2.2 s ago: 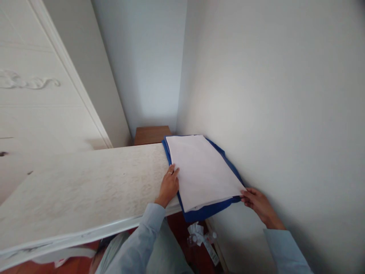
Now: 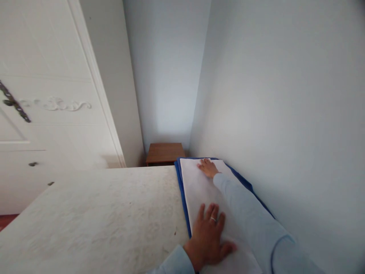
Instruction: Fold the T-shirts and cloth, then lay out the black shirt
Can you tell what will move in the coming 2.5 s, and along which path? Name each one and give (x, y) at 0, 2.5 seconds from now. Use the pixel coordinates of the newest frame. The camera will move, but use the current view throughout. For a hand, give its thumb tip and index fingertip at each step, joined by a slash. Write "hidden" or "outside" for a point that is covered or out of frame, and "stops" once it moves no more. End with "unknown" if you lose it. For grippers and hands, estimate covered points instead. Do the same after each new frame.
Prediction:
white T-shirt: (206, 194) (221, 213)
left hand: (235, 248)/(226, 214) outside
right hand: (198, 165)/(200, 160) outside

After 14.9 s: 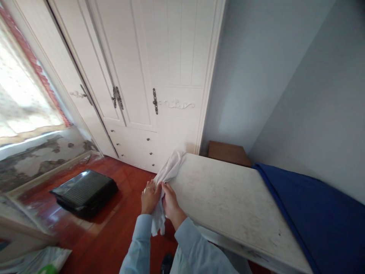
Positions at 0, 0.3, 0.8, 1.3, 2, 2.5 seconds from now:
white T-shirt: (167, 175) (168, 176) (170, 185) stops
navy blue work shirt: (319, 217) (319, 217) (319, 217) outside outside (300, 241)
left hand: (159, 185)/(158, 182) (161, 186)/(156, 182) (199, 196)/(190, 186) (255, 240)/(249, 228) (269, 243)/(254, 223) (221, 226)/(236, 240)

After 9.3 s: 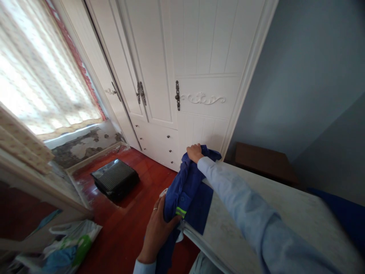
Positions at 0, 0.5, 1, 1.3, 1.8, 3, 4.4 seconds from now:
royal blue work jacket: (345, 217) (345, 217) (345, 217) (345, 217) (345, 217) outside outside
left hand: (177, 214)/(166, 193) (174, 213)/(162, 196) (180, 204)/(168, 190) (202, 222)/(188, 200) outside/(250, 246) outside outside/(319, 272)
right hand: (188, 152)/(186, 148) (211, 145)/(211, 145) (218, 156)/(216, 153) (259, 187)/(254, 182) outside unknown

